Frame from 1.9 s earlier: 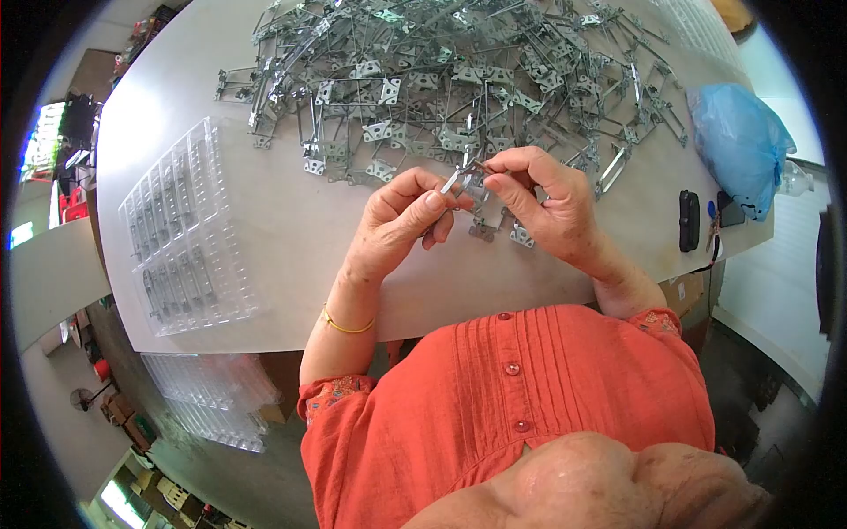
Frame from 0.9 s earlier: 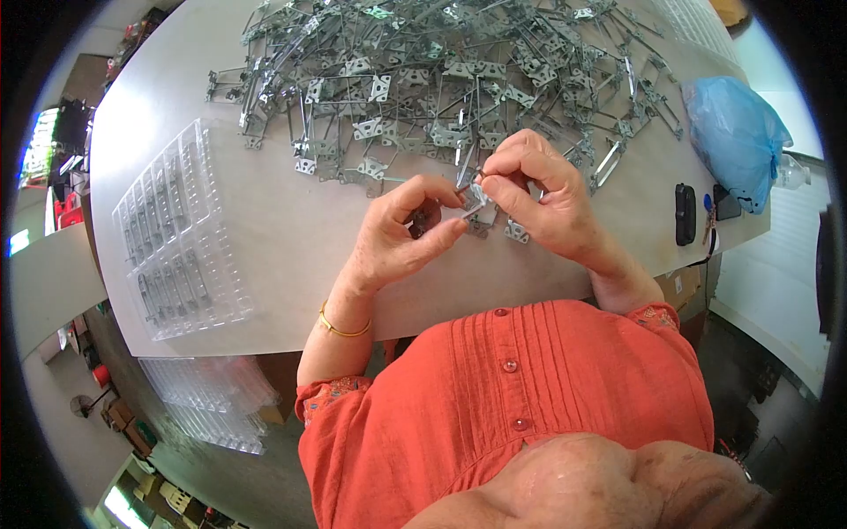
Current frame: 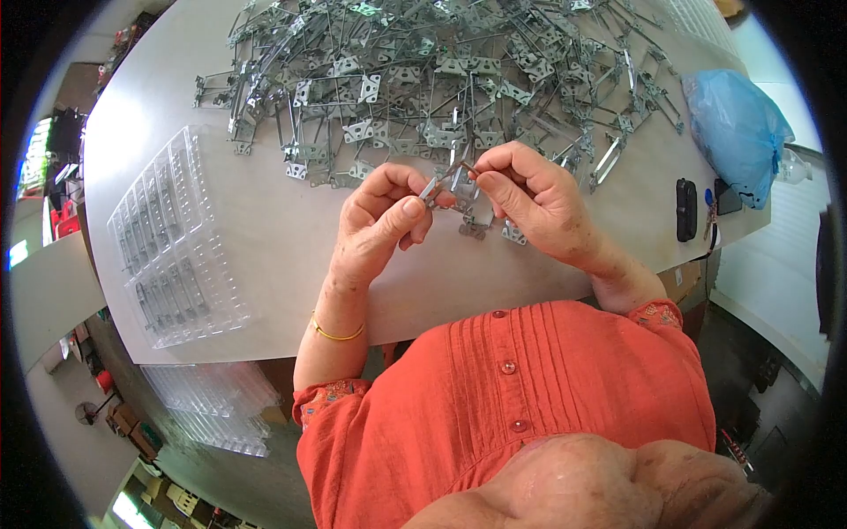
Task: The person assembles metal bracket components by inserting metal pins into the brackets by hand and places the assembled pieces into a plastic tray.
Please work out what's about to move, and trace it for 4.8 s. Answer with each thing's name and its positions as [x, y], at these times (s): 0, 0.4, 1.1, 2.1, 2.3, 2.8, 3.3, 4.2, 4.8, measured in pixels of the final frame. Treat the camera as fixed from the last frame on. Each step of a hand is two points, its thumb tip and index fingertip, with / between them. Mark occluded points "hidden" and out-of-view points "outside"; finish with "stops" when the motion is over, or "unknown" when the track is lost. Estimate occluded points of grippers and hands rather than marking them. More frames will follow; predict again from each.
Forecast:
metal wire bracket with end plates: [443, 190] [450, 195] [460, 217] [450, 198] [454, 202] [403, 200] [388, 204] [449, 210] [441, 184]
small metal pin: [470, 169] [471, 173] [472, 186] [477, 186] [475, 188] [474, 192] [463, 197] [479, 189] [474, 173]
left hand: [414, 200]/[421, 188] [434, 215]/[432, 199] [449, 241]/[444, 219] [425, 214]/[438, 220] [443, 227]/[442, 222] [396, 221]/[394, 145] [399, 238]/[389, 163] [417, 204]/[435, 212] [408, 192]/[422, 197]
right hand: [484, 182]/[479, 175] [487, 175]/[472, 170] [485, 181]/[474, 189] [483, 197]/[498, 185] [482, 200]/[487, 196] [489, 206]/[490, 217] [477, 213]/[468, 208] [490, 204]/[494, 195] [489, 194]/[486, 187]

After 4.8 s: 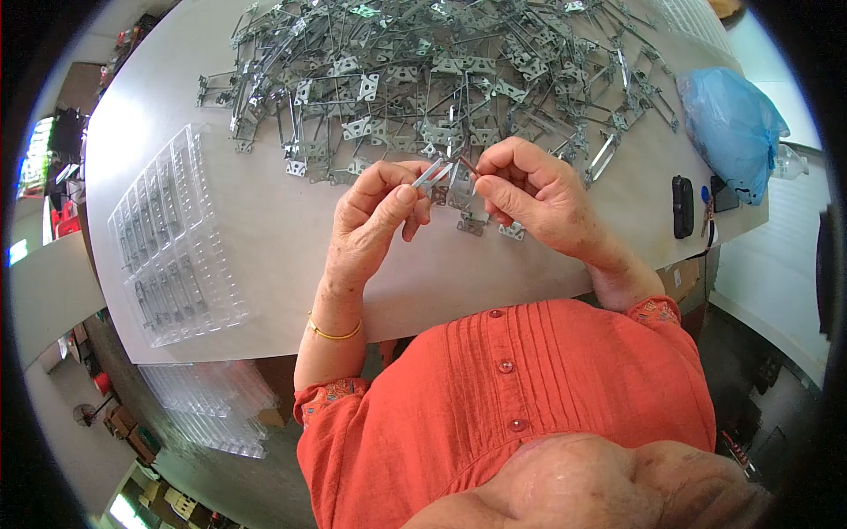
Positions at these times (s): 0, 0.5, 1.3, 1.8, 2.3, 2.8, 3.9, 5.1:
metal wire bracket with end plates: [437, 177] [447, 180] [465, 209] [433, 176] [438, 179] [453, 194] [441, 187] [445, 188]
small metal pin: [470, 167] [475, 168] [501, 150] [470, 163] [474, 164] [473, 164] [469, 173] [467, 186]
left hand: [405, 185]/[419, 190] [424, 200]/[428, 200] [452, 225]/[447, 224] [398, 185]/[416, 186] [406, 194]/[413, 200] [430, 212]/[434, 218] [424, 201]/[428, 201] [422, 197]/[435, 195]
right hand: [484, 187]/[482, 180] [488, 182]/[478, 155] [504, 161]/[508, 161] [485, 180]/[480, 180] [487, 179]/[482, 178] [494, 162]/[475, 175] [486, 184]/[476, 189] [483, 196]/[479, 188]

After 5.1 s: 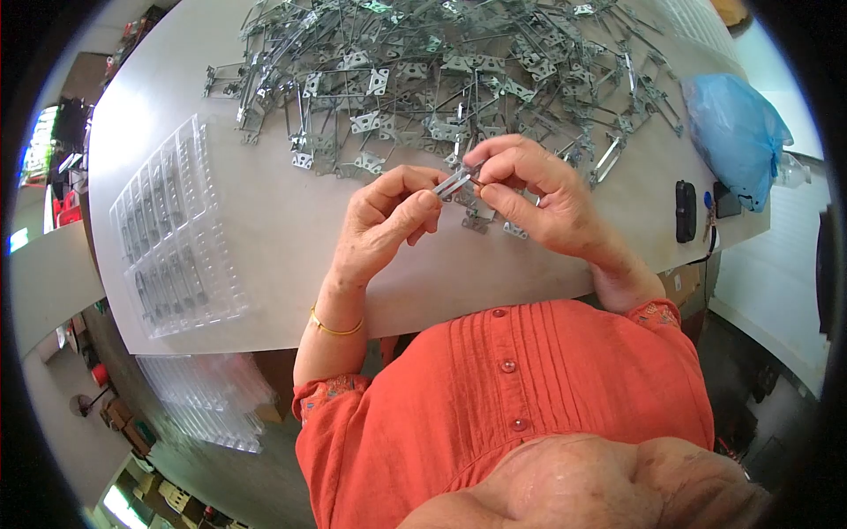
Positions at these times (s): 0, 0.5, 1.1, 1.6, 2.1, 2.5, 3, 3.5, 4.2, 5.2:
metal wire bracket with end plates: [453, 184] [424, 196] [425, 171] [407, 198] [434, 204] [445, 197] [454, 205] [439, 217] [441, 190] [456, 212]
small metal pin: [475, 183] [491, 149] [483, 161] [462, 203] [469, 188] [468, 190] [464, 190] [466, 203] [471, 189] [469, 189]
left hand: [430, 191]/[442, 190] [421, 219]/[426, 166] [407, 196]/[414, 148] [381, 182]/[412, 159] [426, 191]/[443, 186] [435, 195]/[443, 189] [454, 219]/[450, 200] [461, 240]/[454, 207] [422, 196]/[432, 183] [455, 229]/[454, 200]
right hand: [490, 192]/[487, 185] [502, 160]/[491, 158] [496, 173]/[486, 177] [483, 199]/[478, 203] [487, 197]/[481, 201] [486, 201]/[480, 202] [486, 201]/[468, 180] [480, 213]/[473, 210] [484, 199]/[481, 203] [486, 187]/[473, 196]

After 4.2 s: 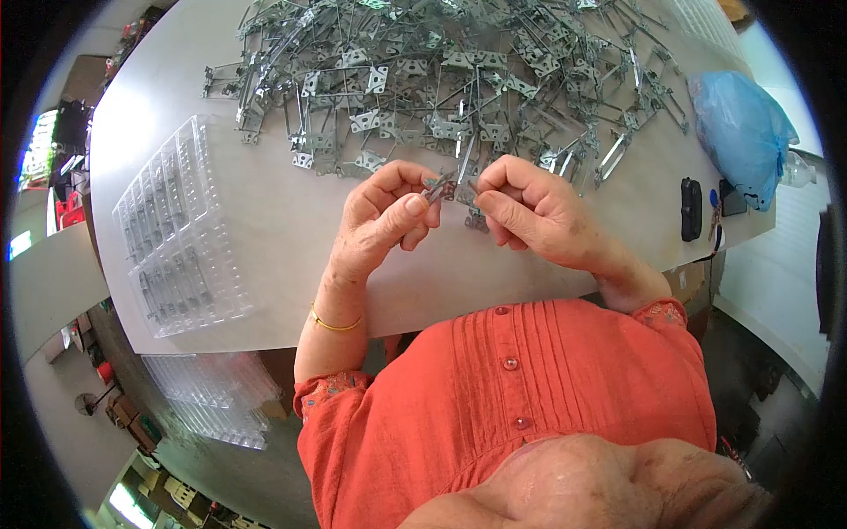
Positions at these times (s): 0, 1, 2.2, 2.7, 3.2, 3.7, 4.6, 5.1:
metal wire bracket with end plates: [442, 190] [457, 213] [446, 194] [453, 201] [468, 192] [475, 194] [463, 214] [192, 271]
small metal pin: [472, 189] [470, 189] [465, 195] [469, 205] hidden hidden [537, 209] [501, 214]
left hand: [422, 197]/[433, 183] [456, 230]/[455, 199] [436, 202]/[443, 192] [453, 222]/[449, 193] [464, 221]/[459, 193] [451, 208]/[456, 187] [421, 247]/[422, 239] [187, 293]/[190, 298]
right hand: [486, 200]/[483, 203] [488, 187]/[474, 196] [483, 207]/[475, 210] [481, 213]/[473, 215] [512, 202]/[497, 197] [535, 187]/[521, 185] [545, 218]/[531, 206] [505, 230]/[500, 223]

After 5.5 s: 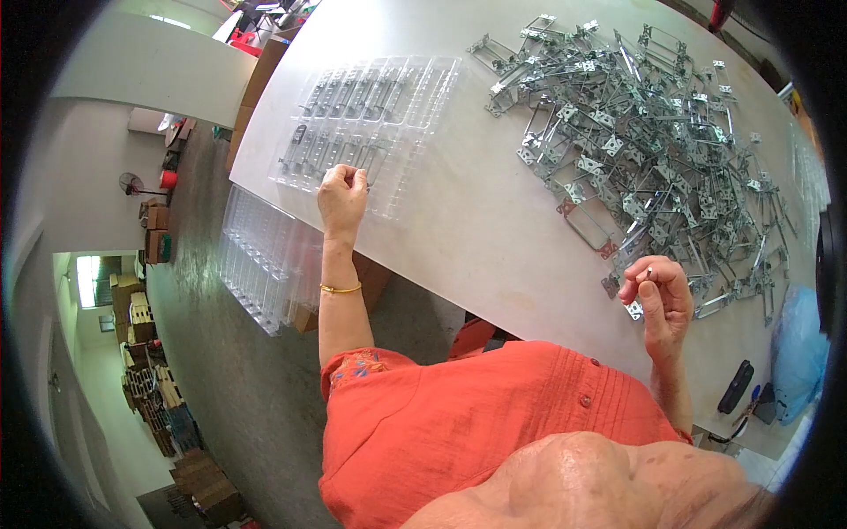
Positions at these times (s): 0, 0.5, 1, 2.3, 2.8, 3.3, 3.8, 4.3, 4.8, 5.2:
small metal pin: [648, 274] [643, 277] [641, 276] [650, 268] [649, 269] [651, 267] [656, 263] [650, 252] [647, 249] [656, 253]
metal wire bracket with end plates: [588, 229] [588, 229] [588, 229] [588, 229] [588, 229] [588, 229] [605, 241] [612, 246] [620, 235] [622, 248]
left hand: [361, 171]/[356, 177] [369, 174]/[363, 181] [368, 171]/[362, 172] [532, 428]/[517, 417] [510, 478]/[482, 439] [591, 218]/[607, 210] [594, 234]/[602, 229] [620, 228]/[616, 243] [626, 245]/[622, 244] [630, 264]/[624, 258]
right hand: [645, 286]/[644, 278] [642, 287]/[639, 281] [639, 288]/[638, 280] [650, 282]/[647, 274] [649, 283]/[647, 277] [650, 282]/[648, 271] [656, 277]/[653, 267] [654, 266]/[650, 264] [649, 266]/[647, 259] [658, 267]/[650, 248]

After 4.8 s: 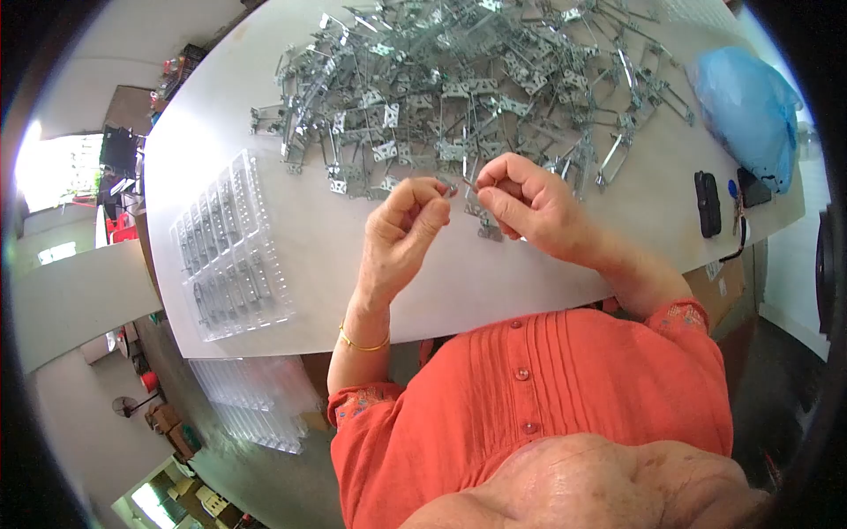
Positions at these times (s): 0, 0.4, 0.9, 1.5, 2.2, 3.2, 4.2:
small metal pin: [471, 185] [479, 183] [511, 141] [463, 34] [424, 84] [427, 95] [431, 99]
metal wire bracket with end plates: [445, 190] [454, 202] [501, 160] [427, 121] [396, 118] [423, 139] [431, 142]
left hand: [444, 203]/[444, 203] [463, 215]/[453, 214] [494, 182]/[485, 174] [408, 120]/[424, 134] [359, 114]/[384, 121] [415, 153]/[418, 150] [421, 152]/[423, 153]
right hand: [485, 199]/[481, 192] [489, 195]/[473, 182] [518, 149]/[519, 149] [480, 54]/[473, 51] [453, 92]/[449, 80] [445, 100]/[427, 91] [448, 103]/[431, 99]

